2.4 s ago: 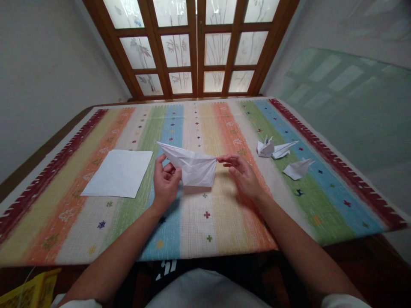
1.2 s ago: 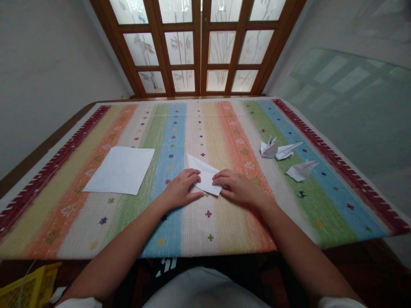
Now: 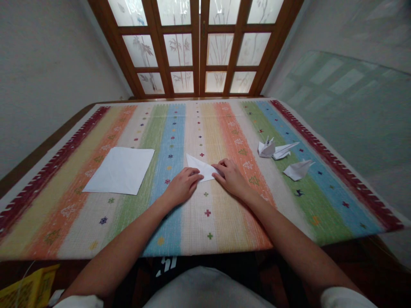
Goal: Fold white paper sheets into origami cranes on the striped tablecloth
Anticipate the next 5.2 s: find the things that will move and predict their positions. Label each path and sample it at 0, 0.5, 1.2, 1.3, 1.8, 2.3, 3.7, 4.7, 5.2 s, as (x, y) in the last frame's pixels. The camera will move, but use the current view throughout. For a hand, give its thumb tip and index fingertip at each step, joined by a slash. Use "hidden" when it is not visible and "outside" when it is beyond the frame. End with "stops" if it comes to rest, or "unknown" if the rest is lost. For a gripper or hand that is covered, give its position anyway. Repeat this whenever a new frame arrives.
partly folded white origami paper: (204, 169) (204, 173) (203, 172) (203, 172) (205, 174) (205, 176) (208, 181) stops
left hand: (197, 181)/(204, 179) (195, 183)/(196, 173) (197, 181)/(197, 164) (197, 181)/(198, 161) (195, 181)/(202, 166) (199, 186)/(204, 172) (203, 190)/(198, 187) (202, 188)/(205, 179) (205, 191)/(206, 177)
right hand: (213, 173)/(210, 169) (214, 178)/(213, 173) (213, 181)/(212, 175) (213, 182)/(210, 175) (214, 180)/(210, 174) (218, 179)/(208, 182) (216, 184)/(219, 185) (215, 181)/(209, 177) (204, 193)/(201, 173)

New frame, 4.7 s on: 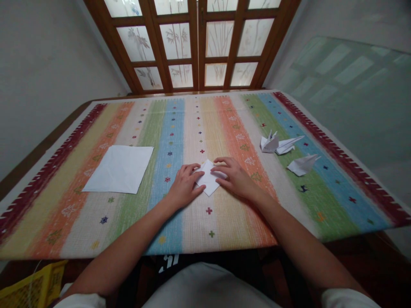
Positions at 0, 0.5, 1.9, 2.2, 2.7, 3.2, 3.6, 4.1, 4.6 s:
left hand: (203, 185)/(205, 176) (206, 188)/(207, 174) (194, 183)/(205, 180) (203, 191)/(205, 185) (206, 188)/(201, 188) (203, 183)/(205, 178) (205, 183)/(204, 183) (201, 179)/(202, 180) (201, 179)/(203, 164)
right hand: (216, 178)/(210, 174) (205, 190)/(201, 170) (219, 194)/(211, 182) (215, 191)/(210, 188) (213, 182)/(209, 177) (216, 176)/(212, 178) (215, 174)/(212, 173) (215, 172)/(210, 165) (215, 171)/(210, 170)

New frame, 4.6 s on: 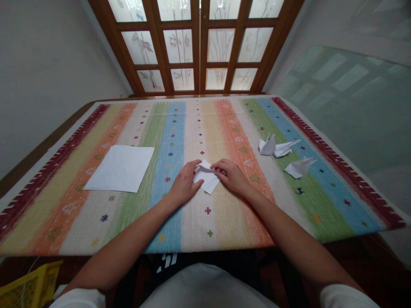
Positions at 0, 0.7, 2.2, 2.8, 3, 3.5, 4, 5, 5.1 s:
left hand: (200, 180)/(203, 165) (201, 181)/(205, 172) (202, 181)/(203, 175) (201, 183)/(202, 177) (201, 183)/(203, 176) (203, 183)/(207, 175) (203, 184)/(207, 177) (202, 185)/(204, 181) (202, 185)/(205, 180)
right hand: (215, 172)/(210, 171) (214, 176)/(209, 177) (214, 172)/(211, 172) (214, 182)/(209, 160) (214, 179)/(208, 169) (214, 178)/(210, 179) (213, 178)/(210, 180) (212, 180)/(211, 168) (213, 182)/(210, 161)

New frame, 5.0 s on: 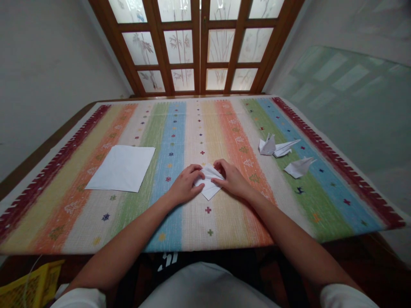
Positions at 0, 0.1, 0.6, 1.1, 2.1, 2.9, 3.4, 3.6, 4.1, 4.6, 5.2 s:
left hand: (202, 184)/(204, 180) (202, 184)/(205, 180) (196, 178)/(197, 184) (206, 204)/(202, 193) (203, 189)/(203, 189) (202, 186)/(200, 183) (203, 186)/(205, 179) (203, 186)/(205, 180) (203, 187)/(205, 182) (202, 190)/(202, 184) (201, 187)/(203, 178)
right hand: (212, 180)/(211, 168) (213, 182)/(210, 161) (212, 177)/(212, 184) (212, 193)/(213, 192) (215, 184)/(211, 177) (215, 179)/(213, 176) (214, 181)/(209, 184) (213, 183)/(209, 185) (218, 185)/(212, 182) (218, 185)/(210, 181) (213, 184)/(211, 180)

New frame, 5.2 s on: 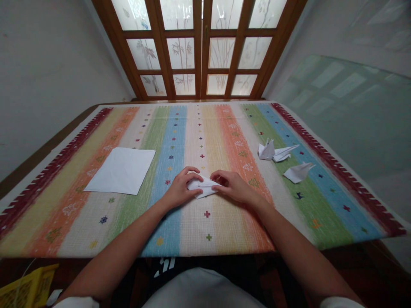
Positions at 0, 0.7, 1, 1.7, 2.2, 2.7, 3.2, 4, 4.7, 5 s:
left hand: (200, 191)/(202, 182) (195, 182)/(201, 183) (204, 198)/(204, 189) (205, 200)/(208, 179) (207, 203)/(208, 174) (209, 200)/(205, 172) (204, 203)/(205, 175) (200, 197)/(201, 179) (202, 195)/(201, 179) (203, 194)/(202, 180)
right hand: (212, 188)/(211, 184) (216, 182)/(214, 180) (215, 185)/(214, 183) (216, 184)/(213, 177) (217, 179)/(215, 178) (217, 174)/(215, 175) (207, 190)/(215, 196) (208, 206)/(202, 193) (206, 198)/(204, 195) (205, 192)/(205, 195)

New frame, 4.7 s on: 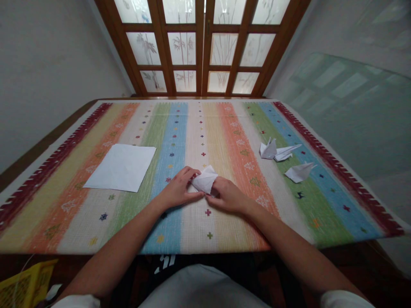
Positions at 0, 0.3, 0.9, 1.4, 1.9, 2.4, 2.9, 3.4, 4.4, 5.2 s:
partly folded white origami paper: (205, 181) (205, 179) (207, 179) (210, 178) (209, 180) (209, 187) (207, 190) (206, 189) (204, 185) (206, 183)
left hand: (203, 193)/(202, 177) (204, 192)/(203, 178) (199, 190)/(203, 178) (204, 188)/(202, 186) (197, 188)/(201, 185) (198, 189)/(206, 177) (196, 183)/(205, 175) (198, 182)/(204, 177) (208, 195)/(208, 173) (205, 197)/(208, 172)
right hand: (207, 196)/(204, 193) (206, 190)/(206, 193) (206, 189)/(209, 187) (209, 189)/(209, 187) (216, 184)/(214, 177) (214, 180)/(211, 177) (208, 182)/(211, 182) (211, 184)/(211, 183) (214, 186)/(208, 179) (213, 183)/(207, 163)

